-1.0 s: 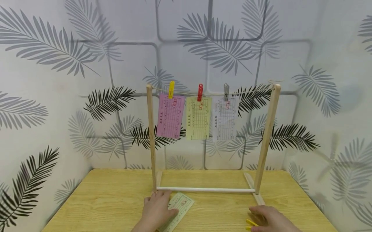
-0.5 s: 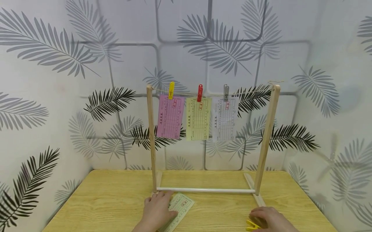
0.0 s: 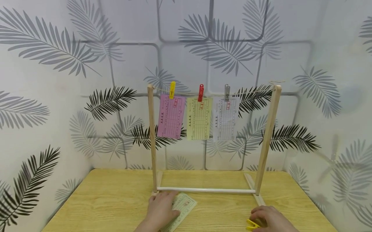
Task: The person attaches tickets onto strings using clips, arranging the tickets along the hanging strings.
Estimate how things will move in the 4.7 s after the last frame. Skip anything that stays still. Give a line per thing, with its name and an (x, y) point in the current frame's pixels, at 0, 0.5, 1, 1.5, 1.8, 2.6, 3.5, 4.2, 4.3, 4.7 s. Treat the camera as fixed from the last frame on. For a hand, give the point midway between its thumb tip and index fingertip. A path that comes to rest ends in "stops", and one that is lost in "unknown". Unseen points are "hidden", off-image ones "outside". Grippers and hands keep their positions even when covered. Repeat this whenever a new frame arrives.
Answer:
pale yellow-green paper ticket: (178, 211) (183, 210) (183, 210) (182, 210) (184, 212) (182, 211) (184, 209) (186, 209) stops
yellow plastic clip: (253, 225) (250, 221) (249, 221) (249, 219) (249, 219) (248, 217) (247, 217) (248, 216) (248, 216) (249, 210)
right hand: (246, 215) (243, 213) (240, 212) (239, 212) (239, 212) (238, 209) (238, 206) (238, 201) (238, 201) (240, 195)

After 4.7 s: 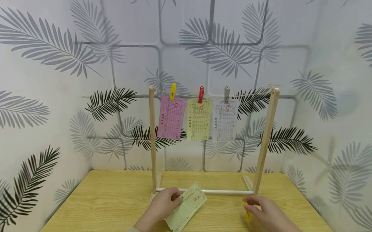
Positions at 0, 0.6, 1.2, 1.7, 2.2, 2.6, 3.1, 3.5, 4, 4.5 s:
pale yellow-green paper ticket: (186, 207) (194, 197) (206, 185) (213, 176) (222, 169) (233, 163) (241, 151) (246, 143) (251, 133) (253, 128)
yellow plastic clip: (247, 211) (251, 189) (253, 170) (257, 154) (260, 140) (264, 127) (263, 115) (263, 104) (261, 94) (261, 88)
left hand: (184, 193) (191, 184) (199, 173) (206, 166) (214, 160) (224, 155) (232, 146) (236, 139) (242, 130) (243, 126)
right hand: (239, 196) (244, 178) (247, 160) (252, 146) (255, 133) (258, 120) (259, 109) (259, 98) (257, 88) (257, 83)

